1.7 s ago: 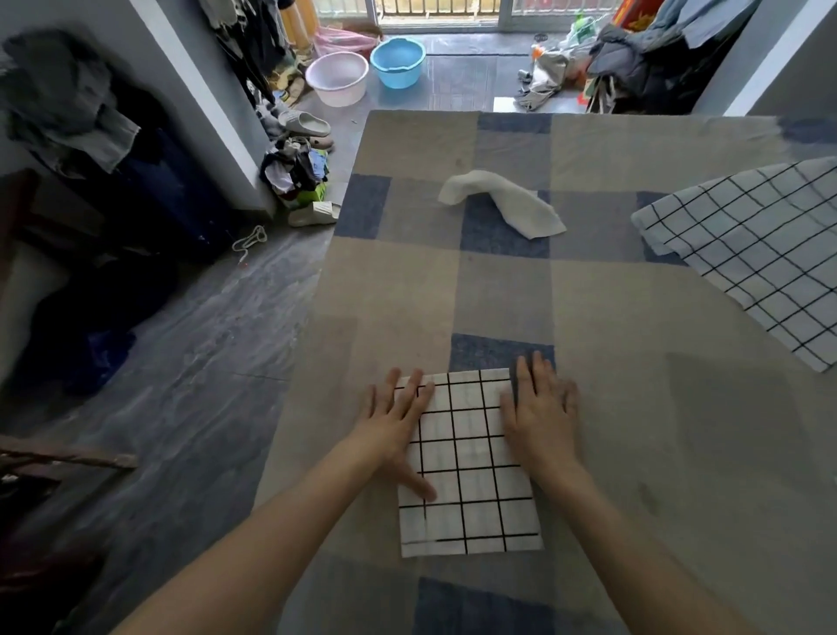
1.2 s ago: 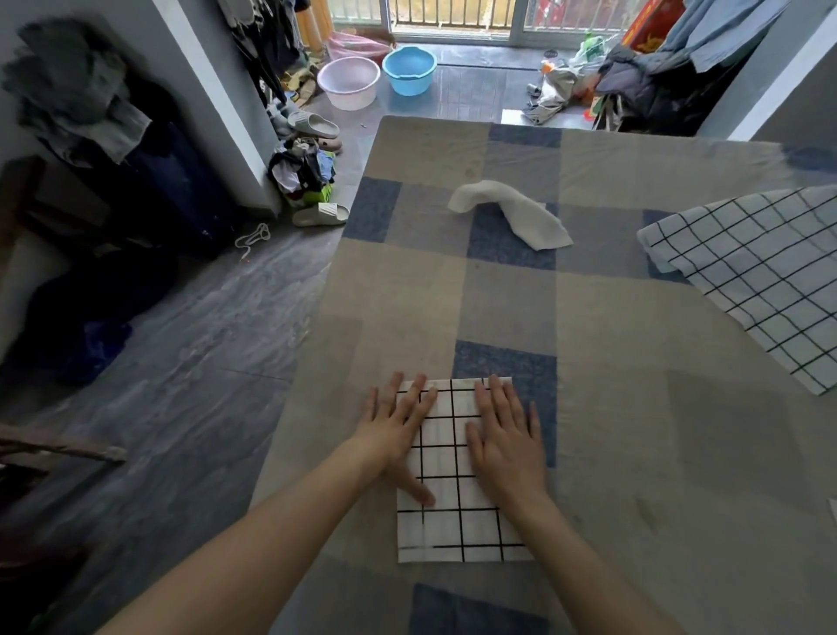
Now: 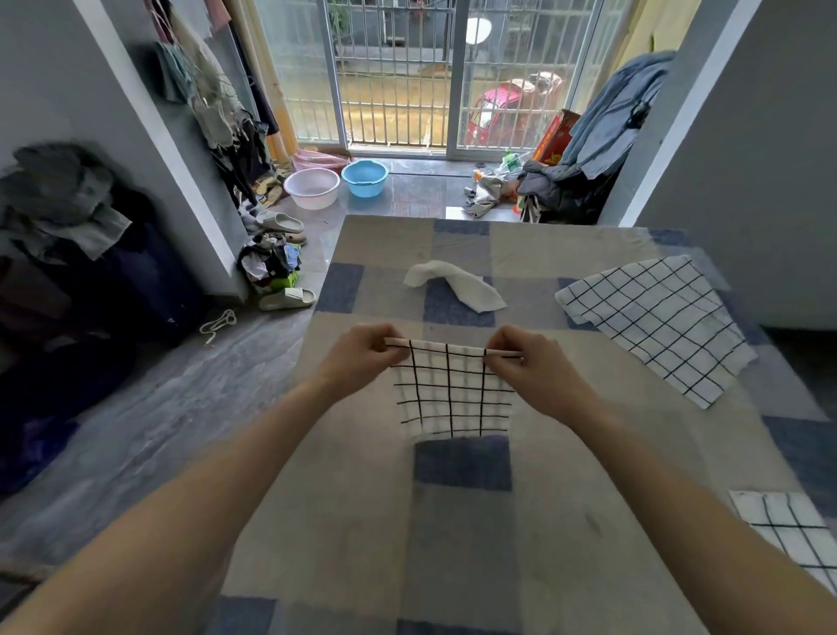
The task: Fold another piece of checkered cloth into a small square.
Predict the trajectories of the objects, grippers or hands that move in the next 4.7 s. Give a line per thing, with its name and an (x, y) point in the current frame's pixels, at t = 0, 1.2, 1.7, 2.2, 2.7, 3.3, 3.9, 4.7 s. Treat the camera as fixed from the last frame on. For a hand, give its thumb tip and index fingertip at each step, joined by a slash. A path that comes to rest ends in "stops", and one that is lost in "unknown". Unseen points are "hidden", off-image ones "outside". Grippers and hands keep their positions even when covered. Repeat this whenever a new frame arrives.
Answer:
white checkered cloth: (452, 388) (450, 518) (452, 527) (453, 512) (451, 505) (451, 489) stops
left hand: (406, 353)/(404, 356) (389, 584)/(413, 524) (387, 553)/(414, 529) (390, 536)/(409, 515) (390, 553)/(406, 539) (401, 501)/(390, 455) (448, 518)/(456, 462) (414, 490)/(413, 446)
right hand: (488, 358)/(491, 361) (504, 603)/(492, 598) (505, 631)/(493, 539) (499, 599)/(488, 537) (509, 569)/(500, 551) (497, 506)/(509, 518) (500, 499)/(510, 495) (472, 493)/(485, 451)

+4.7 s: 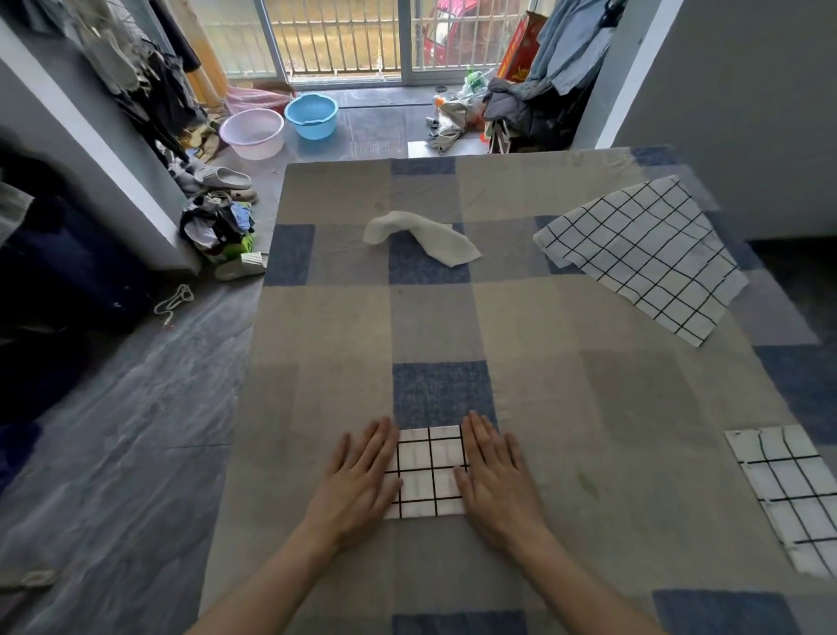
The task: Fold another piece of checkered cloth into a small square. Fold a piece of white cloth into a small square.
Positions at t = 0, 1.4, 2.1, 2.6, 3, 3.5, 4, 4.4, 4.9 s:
white checkered cloth: (430, 471) (433, 485) (497, 613) (634, 553) (657, 508) (639, 496) stops
left hand: (397, 478)/(391, 429) (364, 508)/(335, 467) (475, 625)/(484, 624) (602, 546)/(605, 548) (634, 500)/(636, 505) (614, 505)/(597, 481) (364, 587)/(363, 548) outside outside
right hand: (460, 471)/(471, 424) (463, 491)/(468, 491) outside (688, 612)/outside (776, 567)/(785, 580) (733, 529)/(726, 534) (466, 530)/(464, 522) outside outside

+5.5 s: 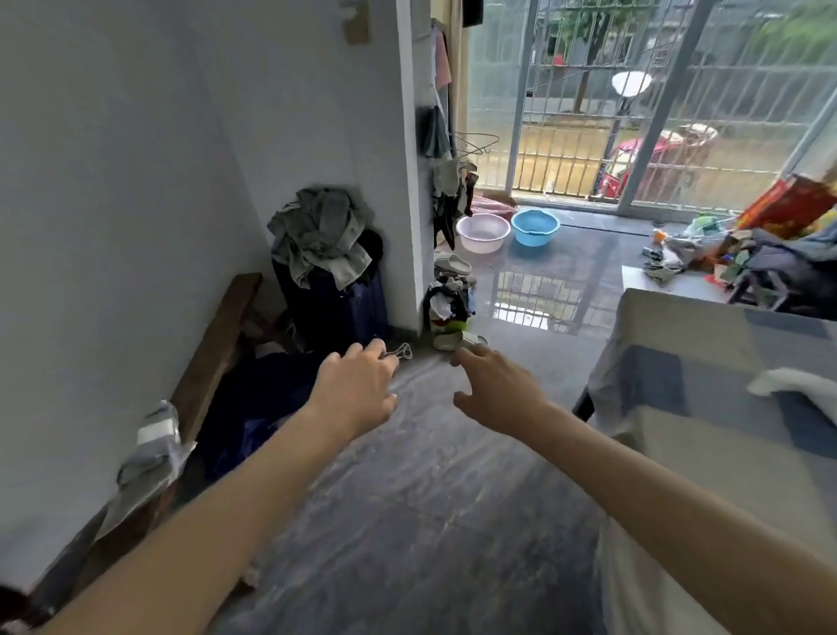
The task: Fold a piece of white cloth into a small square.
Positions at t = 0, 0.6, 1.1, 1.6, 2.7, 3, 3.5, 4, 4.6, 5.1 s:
plain white cloth: (804, 388) (804, 388) (804, 388) (804, 388) (836, 397) outside (789, 382) (780, 423) (780, 417) (789, 414)
left hand: (399, 388)/(394, 364) (428, 247)/(427, 238) (523, 232)/(528, 228) (649, 307)/(659, 312) (826, 363)/(824, 369) outside (818, 325)/(805, 324) outside (732, 356)/(743, 364) (747, 358)/(749, 364)
right hand: (455, 390)/(453, 356) (472, 254)/(473, 237) (557, 258)/(567, 249) (723, 321)/(735, 323) (821, 360)/outside outside (831, 361)/(823, 366) outside (758, 412)/(796, 430) (737, 373)/(778, 389)

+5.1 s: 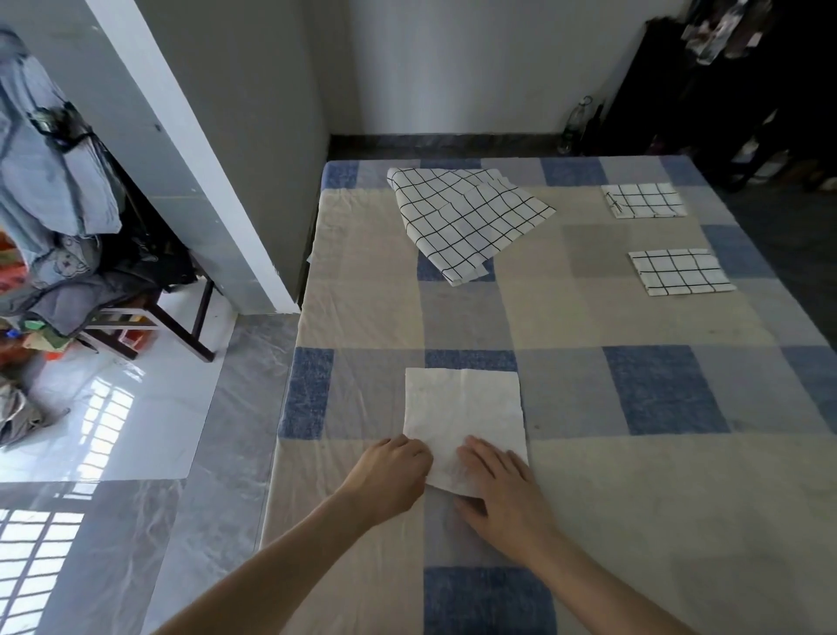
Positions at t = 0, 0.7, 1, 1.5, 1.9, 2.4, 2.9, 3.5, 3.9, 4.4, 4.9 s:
plain white cloth: (464, 427) (463, 415) (465, 403) (462, 399) (460, 399) (462, 400) (463, 398) (461, 386) (484, 431) (488, 406) (476, 430)
left hand: (420, 475)/(422, 469) (422, 439)/(430, 434) (413, 394)/(422, 391) (454, 422)/(465, 403) (451, 410)/(458, 384) (450, 416)/(458, 382) (461, 422)/(459, 381) (456, 400)/(436, 339) (459, 440)/(458, 442) (467, 454)/(481, 436) (429, 434)/(438, 402)
right hand: (459, 497)/(460, 446) (492, 444)/(495, 454) (501, 402)/(511, 414) (496, 383)/(501, 373) (499, 385)/(511, 358) (486, 426)/(494, 394) (496, 413)/(513, 409) (487, 393)/(479, 388) (509, 379)/(504, 381) (516, 373)/(520, 377) (496, 471)/(485, 455)

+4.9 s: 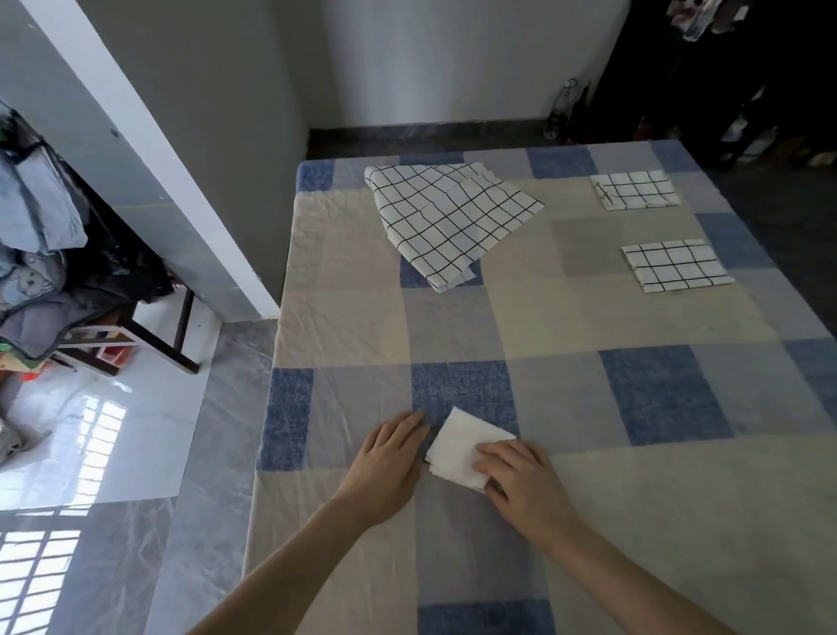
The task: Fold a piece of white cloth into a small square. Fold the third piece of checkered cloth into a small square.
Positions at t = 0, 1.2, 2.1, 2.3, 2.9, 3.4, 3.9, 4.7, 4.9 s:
left hand: (418, 459)/(427, 422) (469, 474)/(479, 424) (382, 455)/(377, 414) (347, 481)/(339, 439) outside outside (26, 309)/(43, 292) (287, 243)/(303, 236) (327, 225)/(345, 220)
right hand: (491, 495)/(479, 478) (504, 472)/(510, 435) (516, 432)/(518, 442) (427, 441)/(451, 452) outside/(33, 594) outside (135, 301)/(144, 302) (345, 271)/(364, 270) (380, 261)/(401, 264)

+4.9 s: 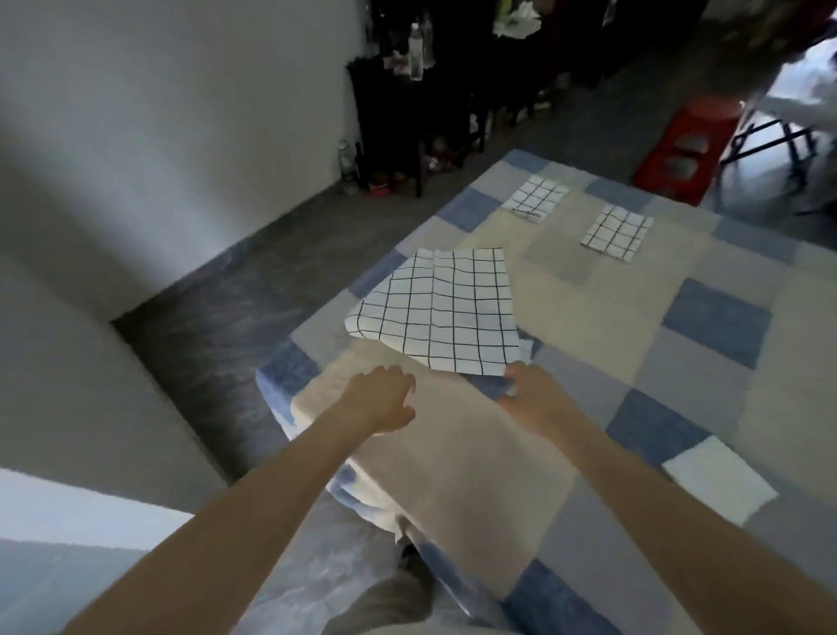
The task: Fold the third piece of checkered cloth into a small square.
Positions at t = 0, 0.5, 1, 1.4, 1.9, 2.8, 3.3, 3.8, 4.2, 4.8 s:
white checkered cloth: (445, 310) (439, 314) (501, 325) (546, 351) (542, 347) (520, 359) (512, 373) stops
left hand: (412, 406)/(412, 386) (368, 338)/(366, 330) (428, 308)/(429, 305) (458, 295)/(463, 300) (478, 322)/(474, 314) (425, 345)/(425, 342) (476, 347)/(493, 338) (503, 326)/(512, 309) (524, 305)/(537, 289) (516, 278)/(523, 261)
right hand: (500, 397)/(508, 382) (491, 380)/(506, 374) (557, 359)/(561, 371) (619, 393)/(605, 391) (608, 379)/(606, 397) (595, 417)/(596, 422) (569, 410)/(599, 389) (524, 364)/(548, 345) (547, 325)/(566, 307) (585, 305)/(621, 287)

